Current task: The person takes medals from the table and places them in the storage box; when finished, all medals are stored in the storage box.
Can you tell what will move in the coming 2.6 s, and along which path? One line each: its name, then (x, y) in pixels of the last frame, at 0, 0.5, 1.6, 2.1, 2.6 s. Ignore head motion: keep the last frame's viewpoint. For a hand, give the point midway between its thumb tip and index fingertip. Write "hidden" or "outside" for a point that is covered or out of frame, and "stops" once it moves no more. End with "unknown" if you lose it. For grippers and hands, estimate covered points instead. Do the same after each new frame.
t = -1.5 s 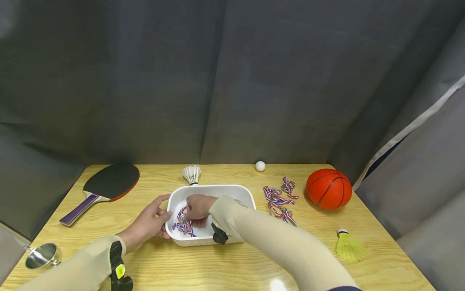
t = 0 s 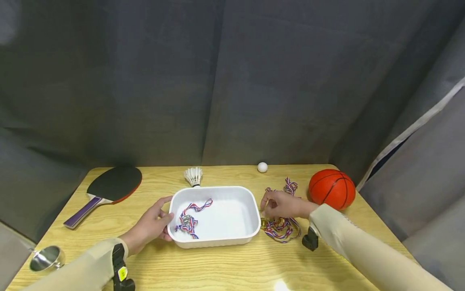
gold medal with striped ribbon: (264, 224) (265, 223) (273, 204) (286, 179) (292, 156)
right hand: (269, 209) (270, 222) (281, 200) (295, 178) (301, 156)

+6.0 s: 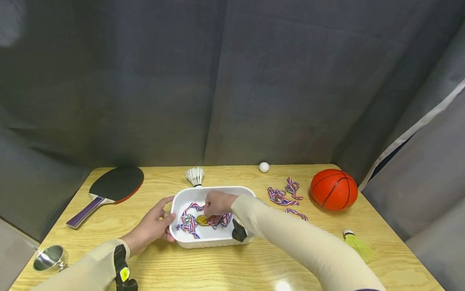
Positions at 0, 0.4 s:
right hand: (215, 215) (229, 194)

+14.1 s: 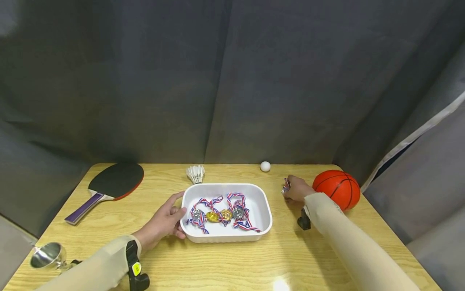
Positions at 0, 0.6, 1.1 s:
silver medal with striped ribbon: (285, 189) (275, 183) (260, 177)
right hand: (290, 190) (283, 179) (267, 174)

